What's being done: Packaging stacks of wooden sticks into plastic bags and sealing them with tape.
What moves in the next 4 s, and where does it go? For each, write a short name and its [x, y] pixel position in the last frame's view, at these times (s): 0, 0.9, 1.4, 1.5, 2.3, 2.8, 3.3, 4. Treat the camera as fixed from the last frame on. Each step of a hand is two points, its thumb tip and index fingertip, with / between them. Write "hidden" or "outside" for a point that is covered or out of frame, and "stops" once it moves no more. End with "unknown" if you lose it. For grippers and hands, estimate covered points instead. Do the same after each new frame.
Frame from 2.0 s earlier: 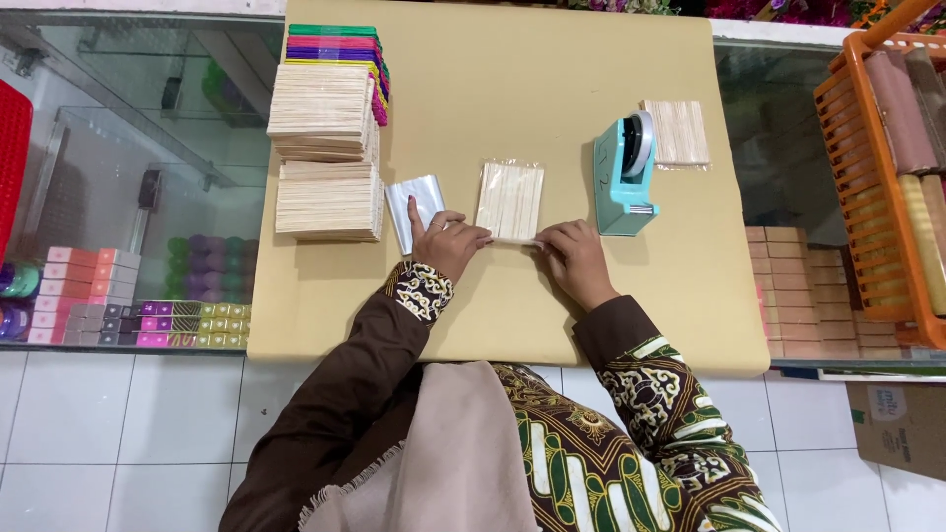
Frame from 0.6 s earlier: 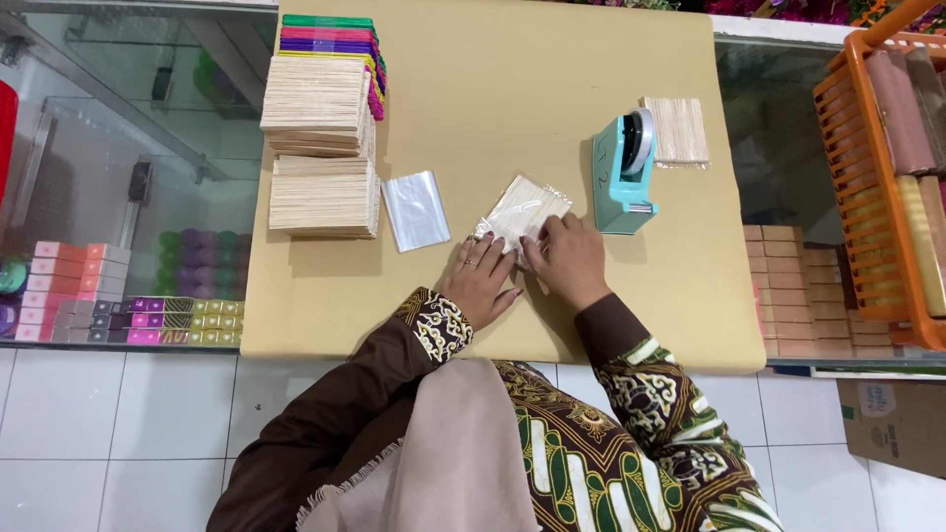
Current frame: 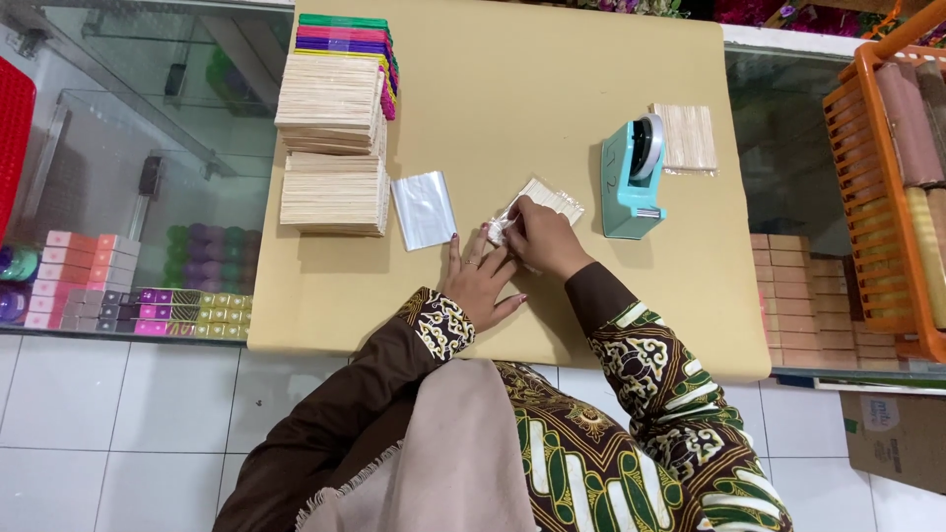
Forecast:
left hand: [527, 296]/[513, 265] [525, 295]/[514, 262] [525, 294]/[515, 260] [526, 295]/[517, 260] [516, 260]/[515, 243] [523, 254]/[515, 241] stops
right hand: [511, 233]/[514, 220] [511, 237]/[509, 229] [511, 235]/[512, 230] [515, 233]/[522, 231] [537, 250]/[533, 245] [542, 249]/[548, 246] [542, 260]/[541, 250] [535, 250]/[538, 249]

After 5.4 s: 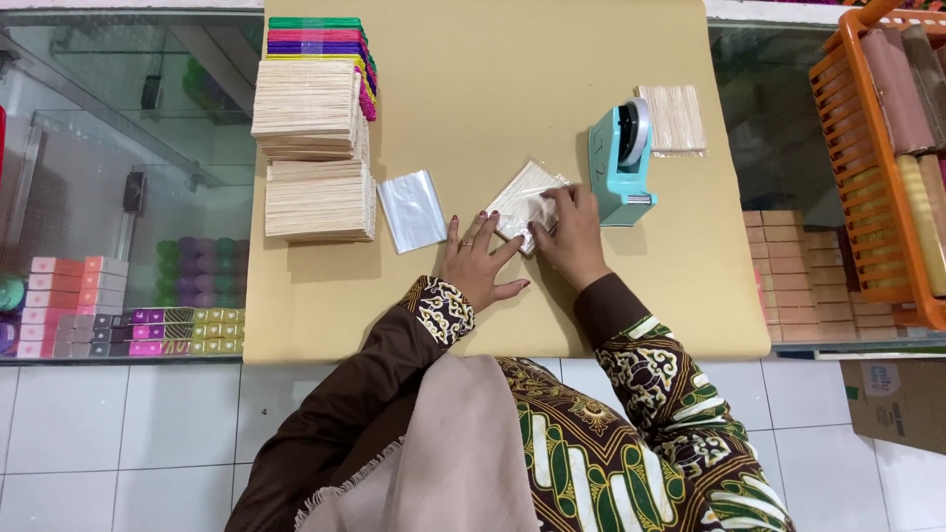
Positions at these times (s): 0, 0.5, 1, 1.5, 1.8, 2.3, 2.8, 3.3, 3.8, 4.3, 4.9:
clear plastic bag of wooden sticks: [529, 204] [520, 220] [524, 221] [524, 222] [525, 222] [526, 222] [527, 222] [523, 221] stops
left hand: [529, 282]/[519, 239] [500, 238]/[490, 225] [497, 239]/[492, 221] [497, 240]/[493, 223] [496, 239]/[492, 222] [497, 239]/[494, 222] [498, 240]/[501, 217] stops
right hand: [536, 224]/[545, 197] [513, 238]/[555, 199] [660, 182]/[665, 176] [647, 187]/[644, 192] [651, 206]/[649, 210] [631, 219]/[629, 222] [606, 233]/[604, 236] [518, 220]/[522, 217] [514, 225]/[518, 225] [510, 227]/[517, 228] [507, 240]/[535, 198]

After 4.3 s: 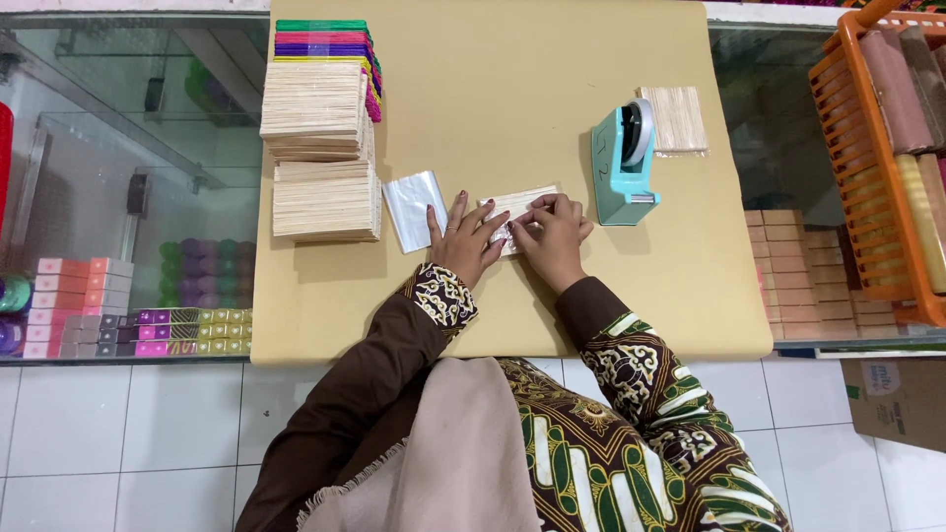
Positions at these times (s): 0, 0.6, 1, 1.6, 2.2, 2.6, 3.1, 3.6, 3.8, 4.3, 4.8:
clear plastic bag of wooden sticks: [523, 220] [521, 219] [522, 225] [517, 236] stops
left hand: [501, 241]/[508, 215] [502, 241]/[510, 215] [482, 228]/[490, 219] [502, 258]/[494, 225] [506, 266]/[493, 226] [509, 274]/[500, 237] [514, 282]/[505, 234] [514, 283]/[503, 235] [514, 283]/[504, 235] [514, 283]/[507, 233] [515, 283]/[498, 241]
right hand: [516, 227]/[522, 227] [513, 239]/[540, 197] [553, 231]/[575, 204] [651, 186]/[649, 188] [650, 205]/[650, 210] [624, 222]/[625, 226] [517, 211]/[517, 208] [510, 217]/[513, 216] [509, 217]/[515, 220] [507, 214]/[507, 211] [576, 193]/[558, 174]

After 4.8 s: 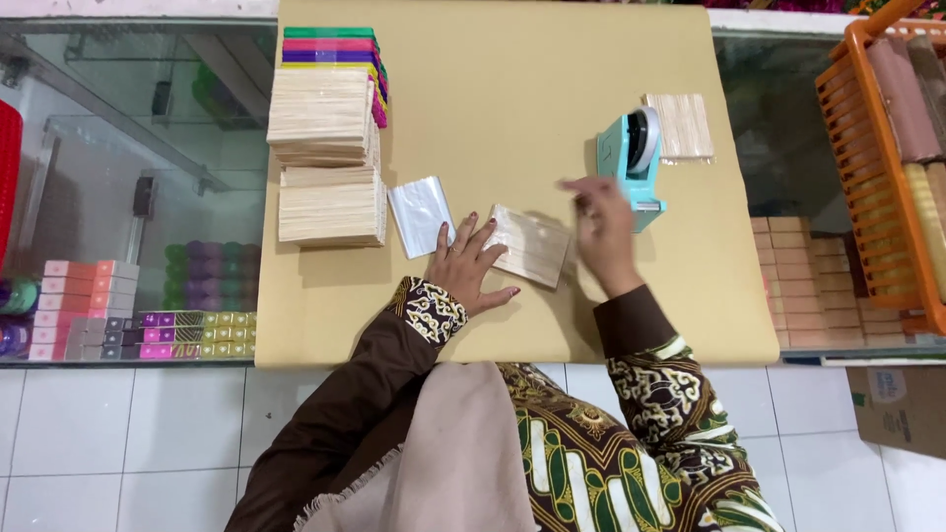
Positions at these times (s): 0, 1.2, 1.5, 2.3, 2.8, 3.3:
clear plastic bag of wooden sticks: [526, 245] [524, 217] stops
left hand: [519, 290]/[502, 248] [522, 298]/[511, 241] [523, 297]/[518, 241] stops
right hand: [581, 201]/[563, 182] [651, 222]/[651, 226] [599, 246]/[599, 251] [540, 237]/[536, 232] [535, 239]/[557, 211] [536, 243]/[530, 226]

